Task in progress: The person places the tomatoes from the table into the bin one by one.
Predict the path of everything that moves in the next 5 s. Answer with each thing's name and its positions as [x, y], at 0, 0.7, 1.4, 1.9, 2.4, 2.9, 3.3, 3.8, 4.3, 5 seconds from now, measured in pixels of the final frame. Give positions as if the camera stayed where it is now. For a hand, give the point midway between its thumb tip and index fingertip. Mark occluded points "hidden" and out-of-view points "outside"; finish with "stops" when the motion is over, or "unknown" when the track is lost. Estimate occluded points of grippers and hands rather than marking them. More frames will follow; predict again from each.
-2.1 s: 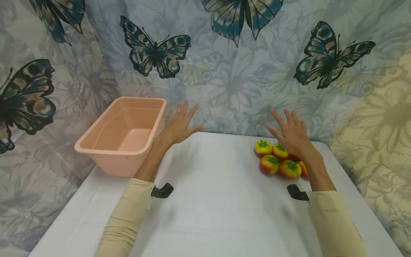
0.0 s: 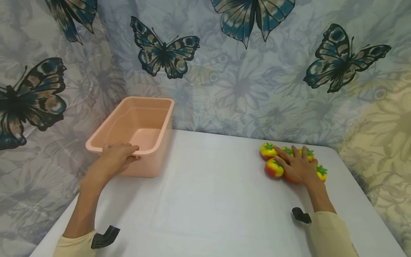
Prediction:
peach plastic bin: [134, 136] [160, 138] [200, 139] [213, 139] stops
left hand: [142, 160] [172, 160] [216, 161] [230, 159] [215, 143] [195, 136] stops
right hand: [282, 152] [282, 152] [282, 152] [282, 152] [287, 150] [305, 141] [316, 136] [322, 140] [321, 145] [322, 169]

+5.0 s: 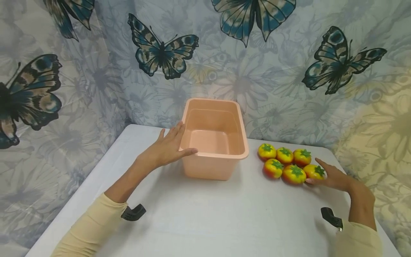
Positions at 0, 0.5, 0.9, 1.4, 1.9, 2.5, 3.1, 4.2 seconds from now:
red and yellow tomato: [314, 174] [314, 174] [314, 174] [319, 175] [329, 166] [319, 155] [297, 146] [251, 130]
right hand: [319, 169] [321, 170] [320, 173] [324, 174] [335, 166] [322, 154] [300, 145] [253, 129]

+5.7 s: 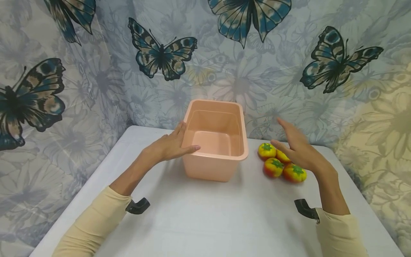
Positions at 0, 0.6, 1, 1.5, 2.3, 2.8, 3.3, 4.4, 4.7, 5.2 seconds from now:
red and yellow tomato: [295, 173] [295, 173] [295, 173] [295, 173] [294, 174] [301, 167] [300, 160] [283, 140] [269, 131] [230, 133]
right hand: [280, 130] [302, 142] [305, 160] [307, 171] [302, 174] [306, 166] [303, 159] [287, 136] [276, 126] [244, 121]

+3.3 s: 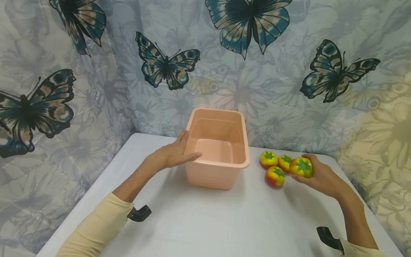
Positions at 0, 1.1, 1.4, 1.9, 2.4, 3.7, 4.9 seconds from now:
red and yellow tomato: [301, 168] [284, 148] [270, 139] [232, 140] [222, 153] stops
right hand: [304, 167] [287, 144] [277, 134] [245, 130] [248, 131] [277, 143] [287, 174]

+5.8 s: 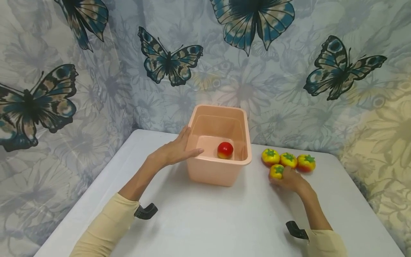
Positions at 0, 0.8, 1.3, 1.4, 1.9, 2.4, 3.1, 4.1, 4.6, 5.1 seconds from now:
red and yellow tomato: [277, 174] [284, 157] [273, 143] [268, 141] [249, 130] [226, 155] stops
red and yellow tomato: [306, 163] [306, 163] [306, 163] [306, 163] [306, 163] [306, 163] [306, 163] [306, 163] [306, 162] [317, 160]
right hand: [284, 177] [289, 158] [275, 143] [270, 140] [251, 129] [247, 130] [285, 137] [314, 159] [314, 164] [326, 160]

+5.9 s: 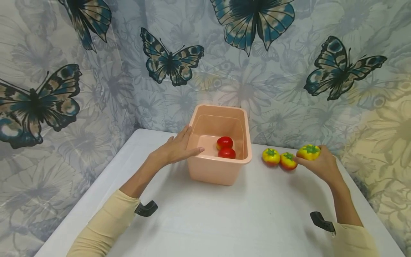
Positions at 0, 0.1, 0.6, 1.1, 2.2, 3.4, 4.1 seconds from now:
red and yellow tomato: [309, 153] [308, 152] [294, 143] [263, 128] [215, 155] stops
right hand: [312, 153] [311, 151] [297, 140] [266, 126] [253, 125] [297, 145] [297, 162]

